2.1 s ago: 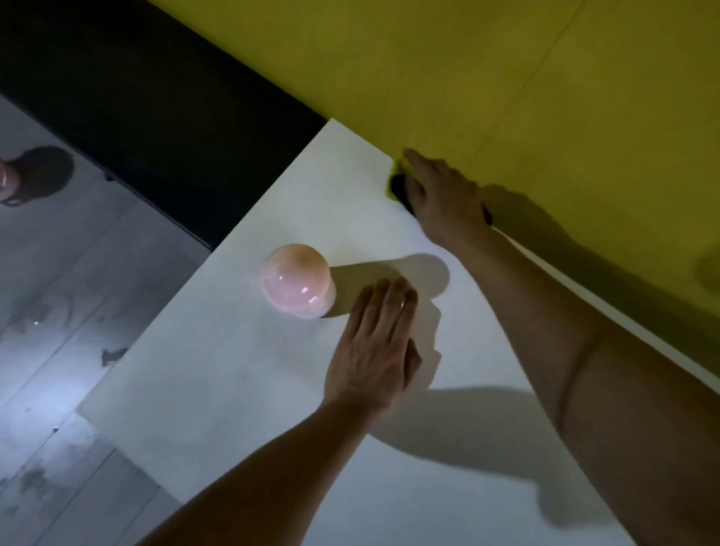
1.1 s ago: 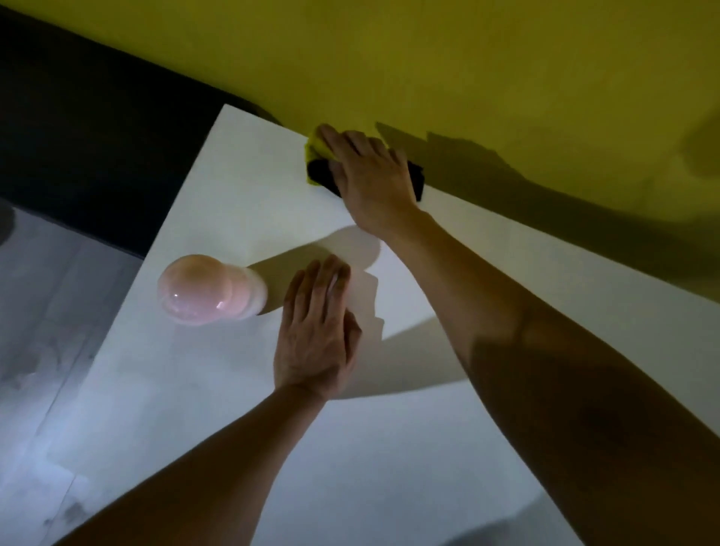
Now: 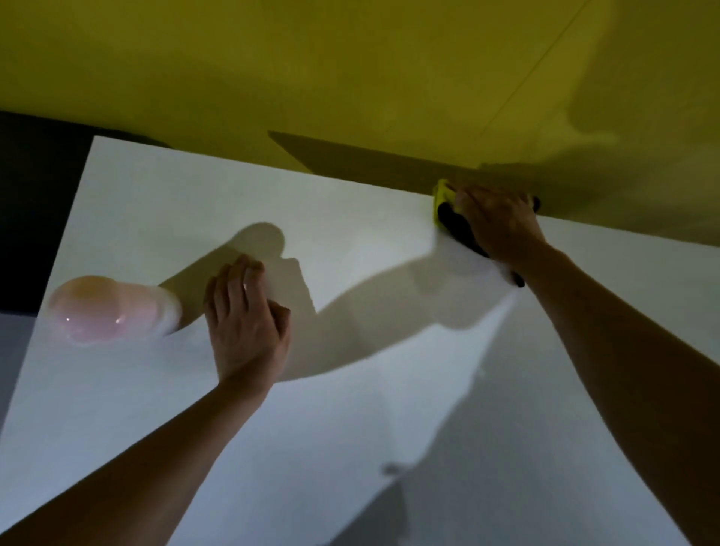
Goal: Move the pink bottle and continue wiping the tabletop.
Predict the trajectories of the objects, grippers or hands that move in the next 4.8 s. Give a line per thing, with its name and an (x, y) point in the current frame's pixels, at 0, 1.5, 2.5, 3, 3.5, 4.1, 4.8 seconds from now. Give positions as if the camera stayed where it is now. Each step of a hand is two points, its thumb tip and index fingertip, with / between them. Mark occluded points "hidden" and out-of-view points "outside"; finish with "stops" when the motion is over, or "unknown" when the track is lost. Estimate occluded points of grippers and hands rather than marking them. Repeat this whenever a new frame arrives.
yellow and black cleaning cloth: (478, 220) (514, 220) (562, 227) (593, 231) (492, 217) (520, 223) (588, 238)
left hand: (265, 302)/(250, 265) (340, 294)/(335, 251) (454, 316)/(441, 269) (454, 317)/(441, 271) (457, 316)/(442, 271) (453, 316)/(443, 270) (459, 314)/(448, 270)
right hand: (460, 198)/(456, 198) (493, 208)/(491, 195) (538, 215)/(538, 214) (573, 225)/(566, 212) (475, 209)/(467, 194) (504, 216)/(495, 202) (568, 229)/(563, 215)

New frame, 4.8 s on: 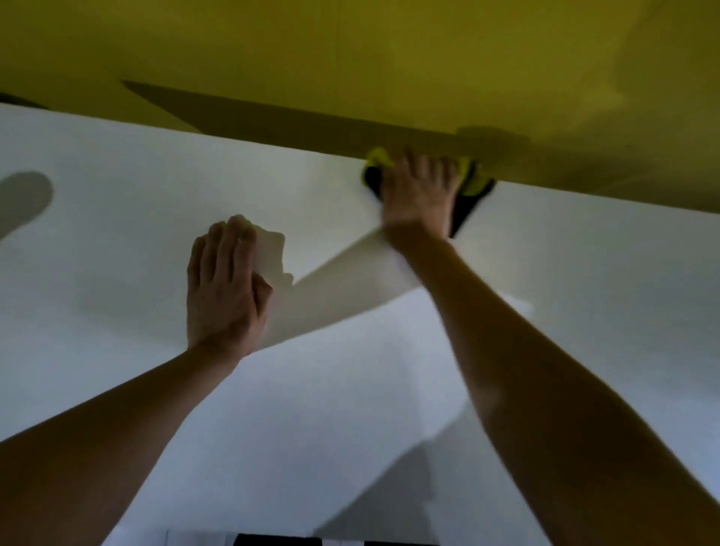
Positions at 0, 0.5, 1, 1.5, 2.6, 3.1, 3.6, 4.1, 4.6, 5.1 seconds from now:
yellow and black cleaning cloth: (425, 188) (482, 197) (428, 185) (565, 204) (493, 197) (654, 221) (634, 218) (605, 214) (719, 231) outside
left hand: (254, 274)/(241, 224) (403, 276)/(397, 226) (401, 270)/(398, 222) (405, 268)/(399, 221) (437, 266)/(416, 226) (525, 313)/(539, 272) (563, 307)/(564, 260) (567, 307)/(562, 260) (574, 307)/(566, 258) (671, 312)/(692, 268)
right hand: (396, 177)/(402, 163) (452, 180)/(459, 169) (400, 172)/(405, 159) (539, 184)/(541, 182) (477, 179)/(475, 171) (633, 202)/(628, 194) (619, 201)/(608, 190) (590, 200)/(581, 187) (694, 208)/(684, 211) outside

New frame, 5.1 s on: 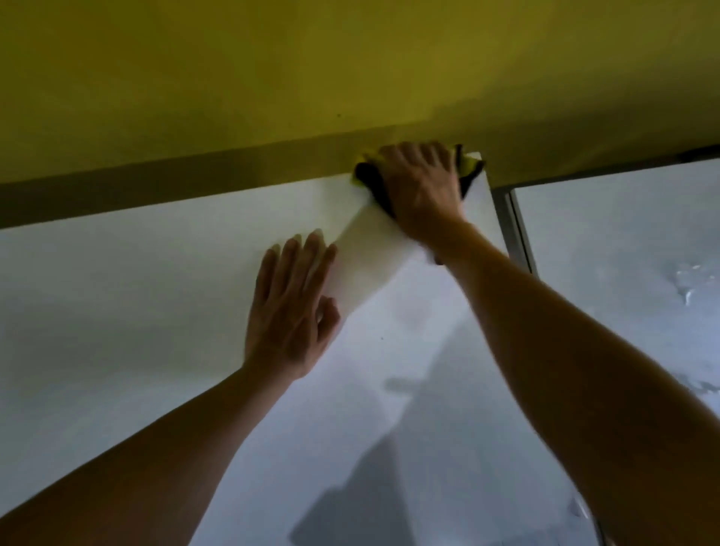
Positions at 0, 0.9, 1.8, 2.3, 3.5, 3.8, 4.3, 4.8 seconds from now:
yellow and black cleaning cloth: (416, 182) (453, 170) (447, 305) (623, 375) (652, 267) outside (606, 221) (594, 246)
left hand: (326, 295)/(326, 242) (330, 294)/(327, 241) (337, 307)/(328, 255) (441, 424)/(428, 374) (607, 366)/(588, 319) (599, 363)/(591, 316) (599, 364)/(588, 317) (595, 363)/(574, 325)
right hand: (368, 170)/(382, 162) (430, 168)/(452, 138) (427, 320)/(429, 279) (633, 396)/(637, 354) (632, 272)/(626, 232) (716, 208)/outside (599, 218)/(591, 177) (584, 250)/(569, 209)

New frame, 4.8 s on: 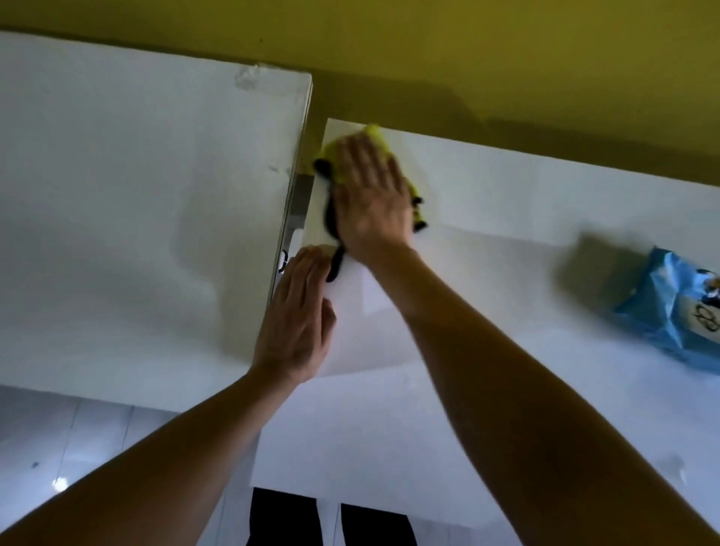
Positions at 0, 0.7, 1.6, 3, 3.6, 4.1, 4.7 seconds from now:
yellow and black cleaning cloth: (366, 186) (459, 239) (341, 278) (360, 420) (548, 485) (505, 450) (614, 443)
left hand: (321, 294)/(321, 255) (318, 295)/(318, 260) (287, 377)/(275, 332) (263, 370)/(290, 342) (344, 441)/(357, 395) (406, 423)/(413, 377) (486, 393)/(490, 361)
right hand: (342, 180)/(348, 140) (440, 226)/(464, 187) (310, 274)/(328, 230) (331, 412)/(373, 375) (536, 472)/(579, 447) (476, 439)/(508, 401) (593, 424)/(637, 395)

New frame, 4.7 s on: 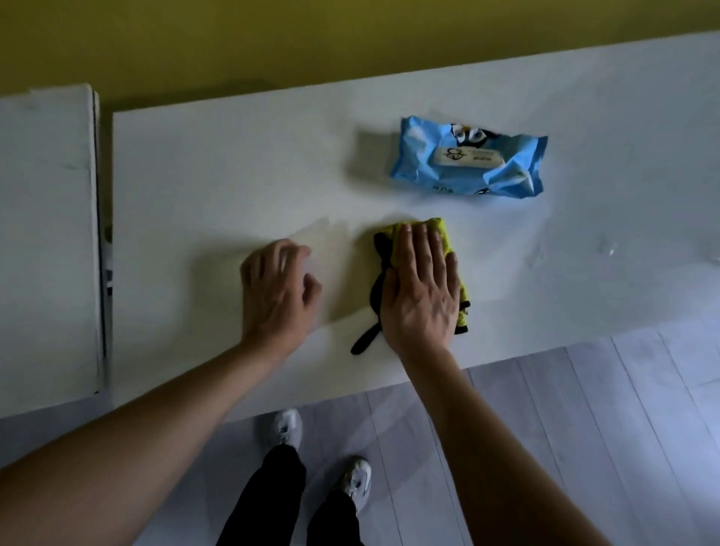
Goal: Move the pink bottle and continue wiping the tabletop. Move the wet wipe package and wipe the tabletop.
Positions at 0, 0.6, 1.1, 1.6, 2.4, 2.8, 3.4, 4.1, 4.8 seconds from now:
yellow and black cleaning cloth: (420, 276) (419, 273) (416, 274) (366, 248) (444, 202) (323, 175) (353, 150) (313, 112) (353, 104)
blue wet wipe package: (469, 159) (437, 164) (191, 200) (186, 206) stops
left hand: (305, 279)/(305, 254) (375, 196)/(386, 185) (183, 266)/(172, 232) (262, 292)/(265, 257) (273, 244)/(261, 206) (273, 249)/(259, 208) (273, 246)/(262, 208) (294, 233)/(284, 196) (291, 232)/(283, 195)
right hand: (399, 269)/(418, 229) (399, 269)/(419, 229) (399, 268)/(417, 228) (346, 246)/(354, 205) (426, 195)/(447, 164) (304, 176)/(314, 136) (335, 144)/(348, 108) (293, 109)/(298, 72) (334, 96)/(343, 65)

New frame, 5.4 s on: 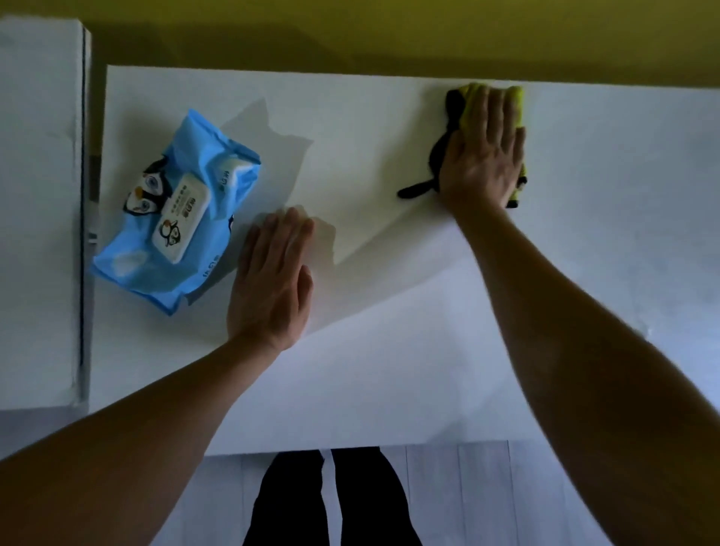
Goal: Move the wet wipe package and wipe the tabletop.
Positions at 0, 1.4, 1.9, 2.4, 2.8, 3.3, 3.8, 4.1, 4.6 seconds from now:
yellow and black cleaning cloth: (481, 143) (583, 378) (635, 388) (469, 321) (640, 307) (618, 283) (483, 269) (662, 259) (523, 240)
left hand: (302, 262)/(302, 216) (402, 333)/(410, 291) (402, 333)/(408, 290) (392, 326)/(398, 283) (393, 327)/(392, 280) (398, 325)/(399, 278) (397, 323)/(398, 278) (395, 324)/(398, 276) (395, 319)/(389, 282)
right hand: (462, 132)/(489, 93) (566, 368)/(615, 343) (619, 381)/(651, 346) (444, 323)/(452, 276) (625, 290)/(666, 265) (603, 274)/(629, 237) (462, 273)/(468, 230) (655, 248)/(688, 216) (507, 234)/(515, 194)

